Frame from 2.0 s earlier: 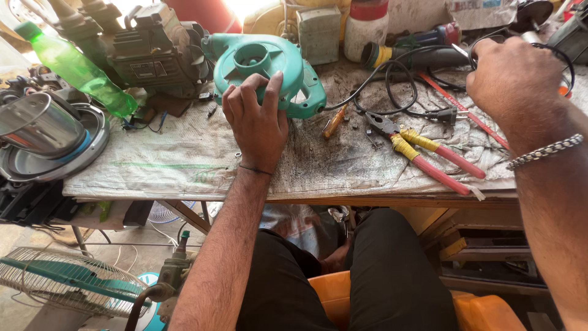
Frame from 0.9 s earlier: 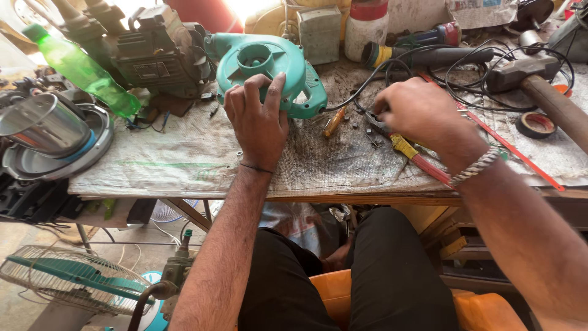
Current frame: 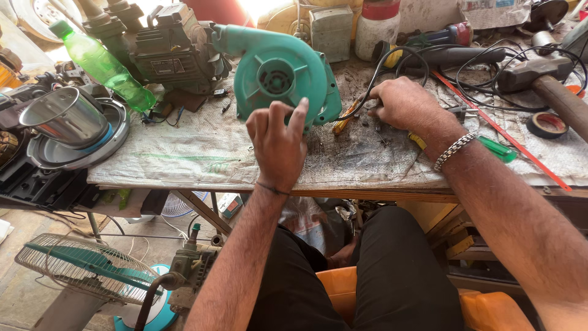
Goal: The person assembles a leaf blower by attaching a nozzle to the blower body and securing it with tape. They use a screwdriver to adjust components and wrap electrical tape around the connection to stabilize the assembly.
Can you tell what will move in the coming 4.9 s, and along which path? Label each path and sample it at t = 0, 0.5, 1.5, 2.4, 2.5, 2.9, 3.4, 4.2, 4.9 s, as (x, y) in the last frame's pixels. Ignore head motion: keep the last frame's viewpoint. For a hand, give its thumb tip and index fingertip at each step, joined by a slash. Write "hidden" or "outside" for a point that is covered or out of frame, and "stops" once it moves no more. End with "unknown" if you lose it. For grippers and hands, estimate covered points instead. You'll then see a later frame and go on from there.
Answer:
teal blower body: (280, 75) (279, 98) (280, 119) (282, 119) (281, 119) (281, 119) (282, 117) (302, 108) (292, 118)
black power cord: (379, 74) (384, 74) (387, 76) (390, 75) (389, 75) (396, 72) (393, 67) (402, 70) (399, 69)
left hand: (298, 117)/(304, 100) (311, 153)/(312, 132) (309, 157)/(269, 133) (304, 171)/(284, 152) (314, 176)/(284, 152) (330, 173)/(239, 142) (332, 158)/(254, 123) (348, 156)/(262, 122) (293, 139)/(255, 116)
right hand: (372, 117)/(368, 102) (387, 95)/(376, 86) (388, 97)/(377, 85) (391, 100)/(378, 88) (390, 100)/(378, 88) (403, 85)/(398, 79) (403, 63)/(400, 74) (402, 63)/(417, 60) (412, 65)/(409, 46)

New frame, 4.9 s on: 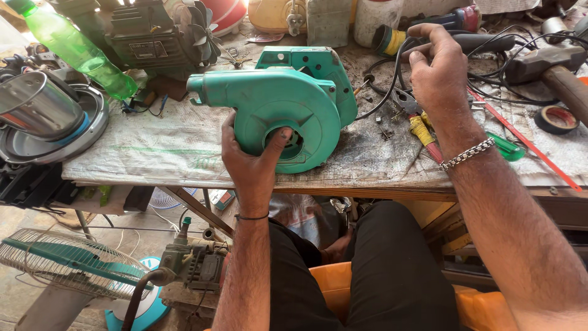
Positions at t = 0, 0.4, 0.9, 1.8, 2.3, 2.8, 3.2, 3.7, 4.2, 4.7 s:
teal blower body: (287, 109) (290, 107) (287, 106) (303, 100) (294, 102) (296, 102) (295, 101) (299, 108) stops
green-handled screwdriver: (502, 145) (502, 145) (502, 145) (475, 132) (545, 47) (431, 106) (429, 105) (464, 82) (365, 76) (437, 75)
black power cord: (402, 57) (403, 61) (407, 57) (414, 125) stops
left hand: (287, 132)/(247, 106) (278, 142)/(246, 107) (272, 141)/(241, 110) (302, 133)/(259, 108) (347, 107)/(342, 65) (352, 107)/(353, 69) (351, 106)/(349, 75) (385, 85)/(333, 3) (346, 7)/(338, 28) (367, 38)/(373, 44)
right hand: (414, 52)/(411, 32) (411, 55)/(404, 42) (417, 48)/(411, 35) (483, 142)/(475, 119) (540, 100)/(549, 79) (423, 114)/(473, 110) (419, 111)/(474, 104) (449, 98)/(499, 100) (354, 87)/(361, 44) (408, 68)/(419, 58)

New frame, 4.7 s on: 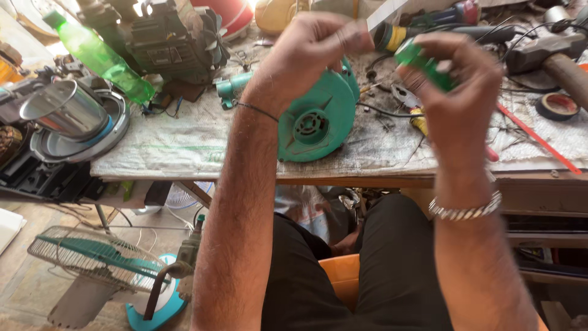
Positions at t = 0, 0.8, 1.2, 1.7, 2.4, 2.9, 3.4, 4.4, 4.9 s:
green-handled screwdriver: (421, 63) (430, 70) (416, 74) (414, 82) (411, 115) (417, 100) (410, 99) (406, 79) (439, 86)
left hand: (366, 35)/(373, 41) (374, 89)/(367, 83) (362, 86)/(355, 90) (370, 82)/(351, 97) (349, 99)/(336, 72) (348, 91)/(350, 59) (345, 89)/(351, 57) (341, 79)/(341, 55) (349, 87)/(334, 56)
right hand: (407, 62)/(417, 52) (419, 85)/(413, 59) (397, 87)/(402, 65) (392, 95)/(398, 71) (399, 118)/(407, 98) (403, 103)/(415, 83) (398, 102)/(404, 82) (389, 83)/(395, 66) (437, 83)/(443, 69)

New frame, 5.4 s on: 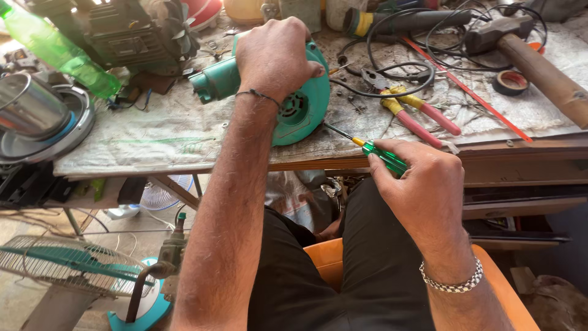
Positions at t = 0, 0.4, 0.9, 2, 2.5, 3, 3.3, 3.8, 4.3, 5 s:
green-handled screwdriver: (375, 152) (375, 149) (373, 152) (332, 180) (337, 172) (342, 168) (341, 167) (338, 177) (327, 166) (325, 165)
left hand: (321, 73)/(300, 50) (324, 73)/(302, 44) (322, 78)/(304, 46) (315, 61)/(299, 31) (318, 61)/(302, 36) (319, 63)/(302, 39) (319, 62)/(303, 35) (318, 63)/(302, 31) (318, 61)/(301, 35) (301, 60)/(288, 30)
right hand: (373, 156)/(378, 141) (375, 151)/(380, 137) (370, 150)/(379, 138) (329, 186)/(333, 166) (334, 177)/(337, 159) (339, 173)/(343, 154) (340, 174)/(342, 153) (336, 182)/(336, 164) (336, 175)/(321, 157) (326, 173)/(331, 160)

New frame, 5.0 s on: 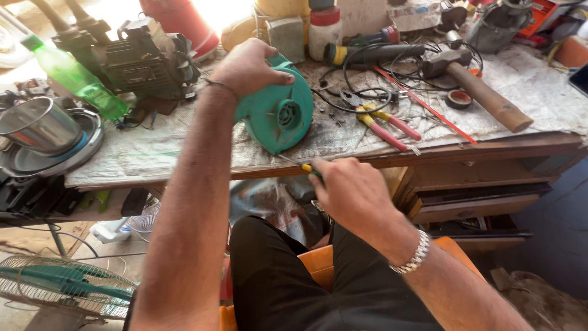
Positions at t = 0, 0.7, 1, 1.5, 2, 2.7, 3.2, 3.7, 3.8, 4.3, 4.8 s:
teal blower body: (273, 103) (275, 99) (274, 99) (275, 97) (279, 97) (279, 98) (280, 96) (277, 91) (276, 91) (270, 88) (270, 88)
green-handled screwdriver: (312, 171) (286, 133) (274, 123) (280, 116) (303, 113) (407, 90) (409, 94) stops
dark nozzle with yellow tape: (369, 54) (369, 54) (369, 54) (369, 54) (369, 54) (369, 54) (367, 55) (338, 27) (342, 26) (374, 19) (333, 86)
green tie strip: hidden hidden hidden hidden hidden hidden hidden hidden hidden (363, 31) (330, 99)
left hand: (289, 85)/(277, 60) (280, 90)/(273, 61) (281, 89)/(273, 61) (277, 85)/(273, 65) (277, 84)/(269, 63) (280, 88)/(271, 63) (281, 91)/(271, 65) (282, 93)/(272, 67) (282, 93)/(273, 66) (309, 75)/(278, 27) (339, 101)/(322, 59)
right hand: (313, 178)/(318, 168) (297, 135)/(301, 114) (299, 130)/(292, 114) (278, 116)/(307, 114) (286, 119)/(316, 122) (403, 103)/(408, 87) (379, 60)/(382, 48) (341, 35)/(338, 20) unknown

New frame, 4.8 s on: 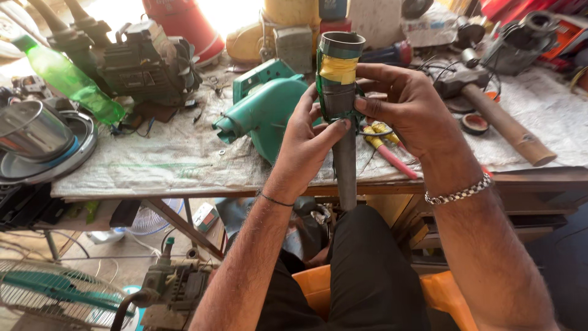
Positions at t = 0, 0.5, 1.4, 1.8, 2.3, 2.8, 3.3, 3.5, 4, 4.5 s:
dark nozzle with yellow tape: (341, 106) (316, 136) (325, 138) (283, 122) (327, 132) (321, 156) (333, 194) (324, 205) (323, 223) (313, 257)
green tie strip: (336, 118) (344, 130) (351, 149) (338, 160) (374, 146) (428, 124) (403, 145) (394, 149) (376, 171) (359, 232)
left hand: (346, 120)/(330, 74) (312, 139)/(322, 125) (336, 151)/(330, 125) (290, 135)/(284, 104) (322, 147)/(326, 116) (326, 168)/(319, 136) (337, 195)/(333, 161) (328, 197)/(331, 176) (320, 196)/(315, 166) (319, 215)/(331, 215)
right hand: (359, 105)/(348, 72) (399, 112)/(391, 86) (361, 189)/(349, 151) (348, 194)/(342, 172) (358, 156)/(352, 153) (451, 130)/(433, 145) (370, 162)/(393, 141) (355, 181)/(391, 136) (349, 192)/(360, 158) (351, 247)/(348, 239)

